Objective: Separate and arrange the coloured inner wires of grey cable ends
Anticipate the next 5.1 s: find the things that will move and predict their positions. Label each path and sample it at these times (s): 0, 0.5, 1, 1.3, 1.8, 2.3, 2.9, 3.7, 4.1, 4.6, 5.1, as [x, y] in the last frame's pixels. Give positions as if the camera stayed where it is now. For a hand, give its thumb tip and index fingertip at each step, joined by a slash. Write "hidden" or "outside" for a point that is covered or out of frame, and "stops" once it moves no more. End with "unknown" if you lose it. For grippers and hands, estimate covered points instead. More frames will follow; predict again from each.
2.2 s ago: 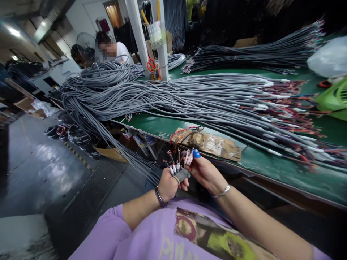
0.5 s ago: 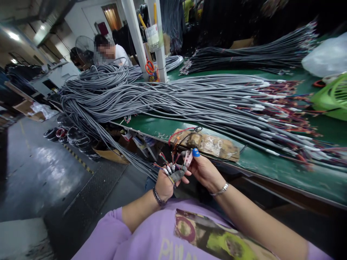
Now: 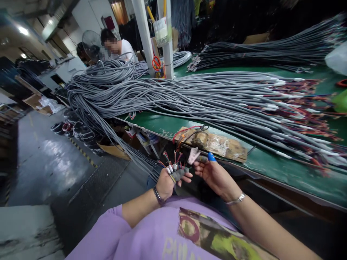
bunch of grey cables with coloured wire ends: [173, 169] [177, 173] [185, 179] [181, 181] [172, 179] [156, 187] [173, 175] [173, 173] [176, 178] [169, 172] [170, 172]
left hand: [185, 169]/[188, 171] [193, 180]/[190, 169] [195, 198]/[197, 179] [188, 196]/[189, 192] [180, 184]/[188, 178] [166, 193]/[162, 198] [183, 175]/[189, 166] [186, 176]/[186, 189] [191, 181]/[183, 191] [183, 171]/[182, 177] [184, 172]/[181, 184]
right hand: [207, 153]/[197, 162] [194, 175]/[191, 175] [180, 182]/[180, 180] [183, 181]/[183, 182] [184, 183]/[183, 180] [213, 174]/[211, 170] [182, 180]/[184, 176] [187, 178]/[188, 181] [186, 174]/[189, 176] [184, 174]/[188, 179] [200, 166]/[195, 176]

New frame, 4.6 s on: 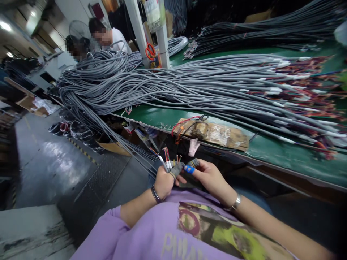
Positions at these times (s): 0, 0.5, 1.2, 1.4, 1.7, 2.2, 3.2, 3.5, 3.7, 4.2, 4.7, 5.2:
bunch of grey cables with coloured wire ends: [169, 165] [170, 166] [180, 173] [177, 170] [176, 163] [178, 167] [173, 166] [175, 163] [176, 159] [177, 161] stops
left hand: [183, 164]/[183, 170] [185, 165]/[182, 177] [198, 181]/[187, 190] [195, 177]/[185, 186] [193, 167]/[186, 176] [194, 169]/[187, 181] [188, 167]/[184, 179] [192, 164]/[187, 174] [192, 162]/[187, 170] [193, 162]/[188, 171] [192, 166]/[187, 176] [191, 161]/[189, 172]
right hand: [185, 167]/[189, 171] [200, 158]/[196, 167] [187, 163]/[193, 168] [198, 151]/[201, 159] [199, 150]/[192, 159] [189, 166]/[191, 168] [200, 152]/[200, 157] [195, 146]/[192, 152] [199, 142]/[194, 153] [197, 138]/[190, 147] [202, 138]/[190, 149] [198, 140]/[190, 147]

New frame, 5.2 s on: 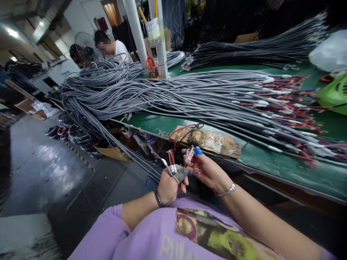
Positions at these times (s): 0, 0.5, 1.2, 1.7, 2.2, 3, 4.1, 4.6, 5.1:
bunch of grey cables with coloured wire ends: [173, 169] [174, 168] [178, 176] [171, 171] [175, 167] [176, 168] [173, 171] stops
left hand: [187, 168]/[186, 178] [188, 167]/[186, 178] [193, 179]/[186, 188] [185, 170]/[183, 179] [190, 166]/[187, 176] [191, 168]/[187, 179] [187, 169]/[184, 180] [188, 173]/[184, 184] [187, 172]/[184, 183]
right hand: [194, 147]/[186, 154] [194, 146]/[187, 153] [185, 172]/[188, 174] [194, 158]/[192, 166] [192, 148]/[188, 155] [191, 149]/[188, 156] [193, 156]/[185, 162] [184, 167]/[186, 171] [183, 166]/[186, 172]

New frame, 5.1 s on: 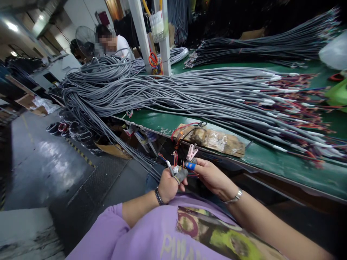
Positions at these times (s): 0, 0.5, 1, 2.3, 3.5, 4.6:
bunch of grey cables with coloured wire ends: [175, 170] [176, 167] [176, 164] [174, 168] [168, 167] [176, 163]
left hand: [189, 170]/[186, 180] [190, 166]/[188, 175] [190, 163]/[189, 172] [187, 166]/[185, 177] [180, 164]/[180, 172] [190, 165]/[187, 173]
right hand: [185, 164]/[188, 169] [195, 150]/[190, 158] [198, 146]/[186, 156] [196, 167]/[193, 167] [192, 167]/[193, 174] [197, 145]/[188, 153]

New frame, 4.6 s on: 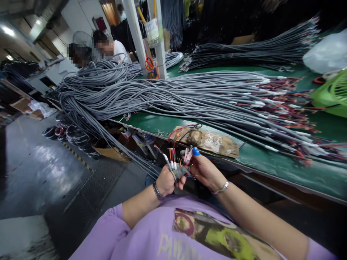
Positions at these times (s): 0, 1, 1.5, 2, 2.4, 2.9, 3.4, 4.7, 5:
bunch of grey cables with coloured wire ends: [173, 165] [172, 167] [172, 168] [169, 170] [171, 173] [174, 174] [169, 169] [177, 175] [177, 173]
left hand: [187, 167]/[185, 174] [185, 166]/[185, 174] [185, 165]/[185, 174] [182, 168]/[182, 177] [185, 170]/[183, 181] [190, 174]/[185, 186] [181, 168]/[182, 177] [192, 176]/[187, 188] [192, 175]/[186, 184]
right hand: [193, 147]/[185, 155] [194, 149]/[185, 156] [194, 146]/[184, 154] [190, 151]/[186, 153] [182, 168]/[185, 169] [182, 170]/[184, 173] [191, 153]/[188, 159] [184, 170]/[187, 174] [188, 168]/[189, 172]

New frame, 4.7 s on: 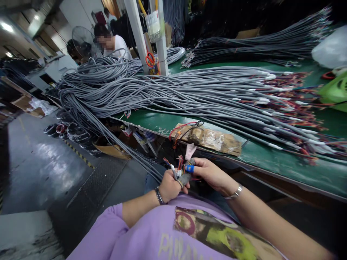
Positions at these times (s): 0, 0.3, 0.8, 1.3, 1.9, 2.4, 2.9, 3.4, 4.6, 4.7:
bunch of grey cables with coloured wire ends: [178, 173] [177, 171] [175, 170] [169, 168] [178, 179] [171, 170] [168, 169] [165, 166] [171, 167] [171, 168]
left hand: [193, 174]/[187, 185] [193, 173]/[187, 181] [190, 173]/[188, 183] [181, 167]/[181, 176] [190, 181]/[186, 189] [186, 171]/[182, 179] [181, 168]/[180, 175] [179, 165]/[180, 171] [186, 167]/[184, 173] [186, 168]/[183, 175]
right hand: [185, 168]/[188, 171] [190, 166]/[190, 170] [187, 166]/[191, 169] [193, 166]/[192, 169] [192, 160]/[193, 162] [184, 172]/[187, 174] [184, 168]/[186, 174] [197, 155]/[193, 164] [196, 155]/[187, 163] [192, 164]/[188, 167]

